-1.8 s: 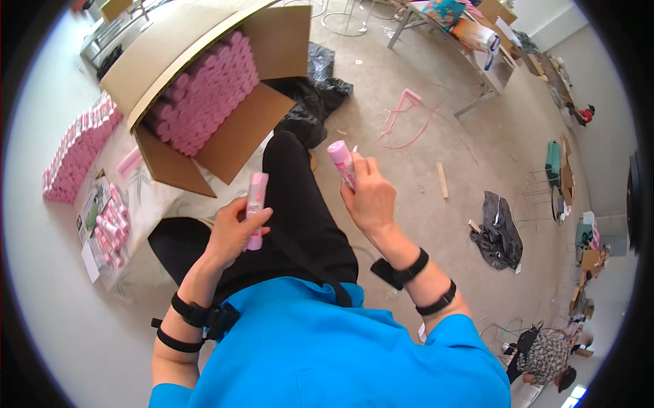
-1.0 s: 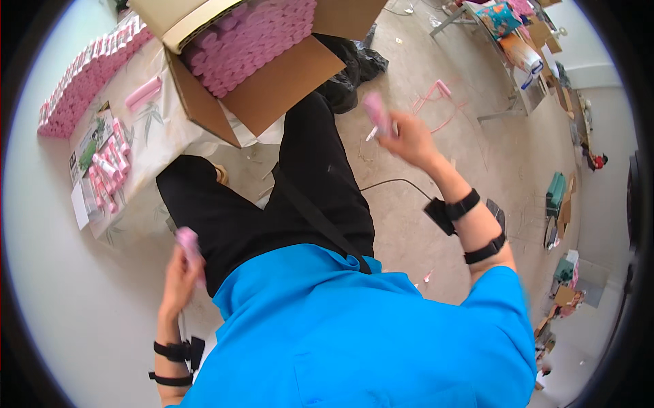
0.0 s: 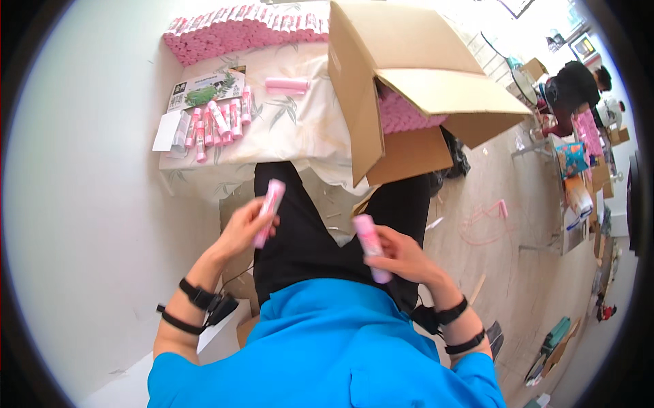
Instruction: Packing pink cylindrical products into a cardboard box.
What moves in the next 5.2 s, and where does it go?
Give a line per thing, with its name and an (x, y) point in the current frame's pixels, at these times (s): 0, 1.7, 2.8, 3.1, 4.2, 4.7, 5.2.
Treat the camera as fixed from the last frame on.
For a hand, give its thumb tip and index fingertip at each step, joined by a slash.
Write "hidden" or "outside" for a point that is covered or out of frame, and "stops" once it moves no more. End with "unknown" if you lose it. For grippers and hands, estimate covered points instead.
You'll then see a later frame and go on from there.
pink roll with label: (269, 212) (290, 205) (278, 224) (349, 232) (286, 276) (277, 264) (267, 251)
pink roll with label: (372, 248) (268, 116) stops
left hand: (272, 214)/(277, 205) (278, 182)/(293, 186) (265, 240)/(266, 238) (265, 285)/(282, 296) (282, 291)/(292, 264) (306, 274)/(314, 243) (278, 258)/(270, 233)
right hand: (367, 263)/(363, 235) (335, 187)/(329, 194) (306, 225)/(278, 212) (358, 242)/(340, 223) (351, 243)/(348, 227) (355, 244)/(353, 228) (297, 242)/(303, 209)

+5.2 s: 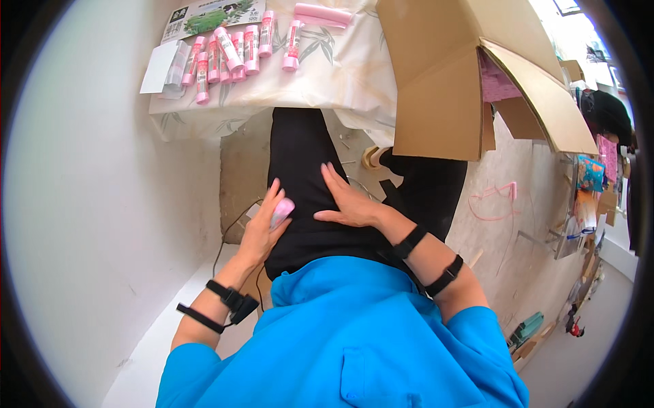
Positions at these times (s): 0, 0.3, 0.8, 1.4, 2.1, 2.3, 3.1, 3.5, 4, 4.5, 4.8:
pink roll with label: (280, 213) (231, 153) (243, 199) (269, 79) (244, 228) (244, 224) (285, 229) (300, 230) (318, 210) (309, 209) (377, 204)
left hand: (292, 222)/(286, 192) (244, 155)/(239, 151) (254, 185)/(260, 185) (283, 88)/(275, 83) (265, 202)/(269, 195) (224, 232)/(226, 222) (244, 218)/(250, 210) (236, 223)/(241, 214) (318, 235)/(312, 204) (291, 242)/(295, 237) (259, 236)/(262, 230)
right hand: (317, 206)/(326, 164) (352, 204)/(357, 182) (348, 206)/(347, 186) (293, 46)/(313, 41) (270, 267)/(246, 225) (278, 236)/(254, 205) (355, 214)/(355, 209) (321, 234)/(302, 223) (333, 223)/(316, 180) (322, 212)/(303, 191) (386, 209)/(375, 192)

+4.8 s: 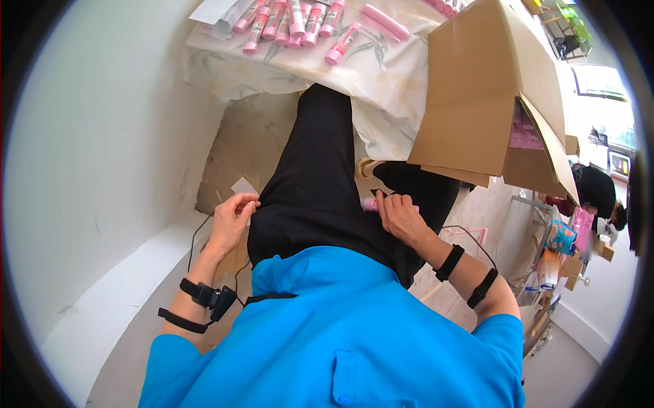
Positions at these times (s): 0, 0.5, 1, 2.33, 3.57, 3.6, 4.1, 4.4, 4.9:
pink roll with label: (376, 205) (327, 207) (441, 232) (545, 194) (537, 162) (537, 160) (537, 161) (541, 152) (546, 157)
left hand: (254, 204)/(258, 200) (274, 184)/(280, 172) (430, 200)/(438, 194) (528, 159)/(528, 153) (463, 204)/(469, 199) (464, 203)/(471, 198) (488, 186)/(496, 177) (495, 163)/(502, 152) (509, 126)/(532, 119)
right hand: (383, 211)/(377, 193) (327, 229)/(310, 193) (442, 237)/(411, 222) (535, 189)/(530, 181) (532, 150)/(535, 151) (531, 149)/(534, 150) (532, 151)/(533, 151) (531, 144)/(537, 146) (529, 150)/(539, 154)

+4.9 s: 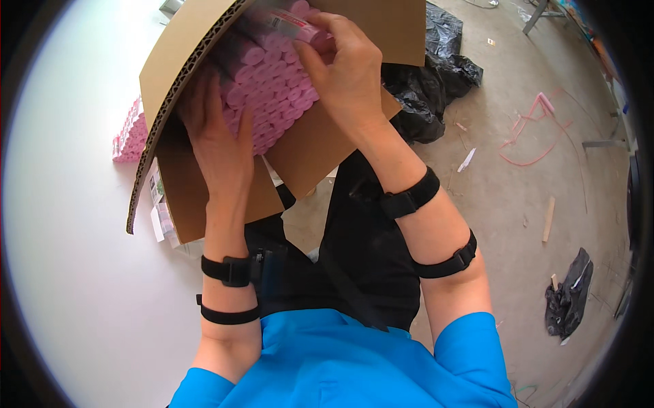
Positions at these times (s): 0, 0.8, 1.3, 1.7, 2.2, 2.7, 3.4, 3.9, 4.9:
pink roll with label: (291, 27) (277, 23) (288, 11) stops
left hand: (239, 103)/(217, 71) (278, 53)/(246, 18) (286, 38)/(265, 20) (283, 36)/(261, 23) (282, 38)/(257, 23) (283, 38)/(261, 21) (283, 30)/(257, 17) (259, 36)/(243, 24) (265, 38)/(248, 23)
right hand: (301, 48)/(313, 22) (283, 42)/(293, 19) (298, 15)/(306, 17) (298, 19)/(299, 4) (308, 23)/(310, 10) (300, 21)/(321, 10) (297, 19)/(317, 14) (270, 37)/(298, 25) (284, 26)/(297, 22)

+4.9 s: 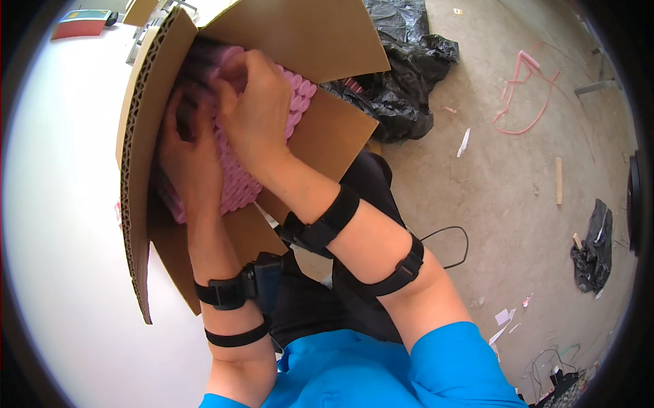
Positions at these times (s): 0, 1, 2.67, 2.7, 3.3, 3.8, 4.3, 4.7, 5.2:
left hand: (208, 102)/(189, 88) (205, 139)/(177, 114) (206, 166)/(176, 153) (206, 166)/(176, 152) (196, 163)/(173, 154) (186, 173)/(167, 153) (187, 177)/(160, 163) (198, 176)/(177, 164) (183, 193)/(172, 173)
right hand: (223, 81)/(233, 74) (212, 131)/(208, 117) (209, 158)/(200, 140) (209, 158)/(200, 140) (211, 151)/(207, 132) (205, 167)/(201, 153) (202, 170)/(196, 158) (206, 166)/(185, 148) (199, 186)/(191, 170)

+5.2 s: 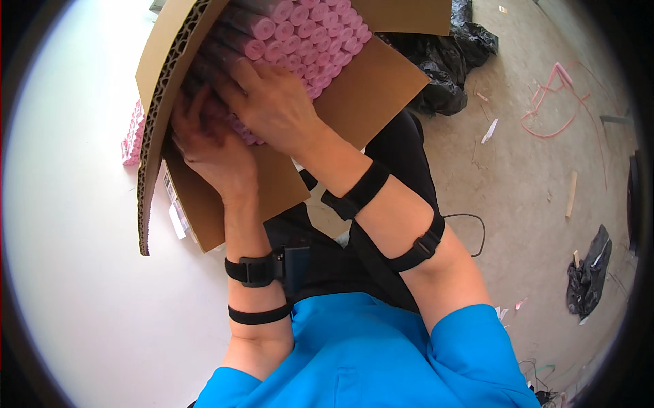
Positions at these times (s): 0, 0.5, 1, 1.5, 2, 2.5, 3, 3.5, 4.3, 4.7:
left hand: (214, 110)/(206, 86) (220, 119)/(204, 82) (216, 115)/(188, 101) (210, 133)/(175, 106) (212, 130)/(173, 103) (219, 106)/(177, 94) (223, 100)/(176, 98) (228, 104)/(187, 103) (218, 111)/(199, 99) (231, 120)/(207, 100)
right hand: (234, 104)/(228, 86) (233, 100)/(226, 84) (231, 105)/(226, 86) (225, 121)/(218, 94) (226, 118)/(218, 100) (235, 93)/(232, 77) (230, 94)/(234, 79) (227, 93)/(237, 80) (226, 93)/(233, 79) (234, 95)/(233, 79)

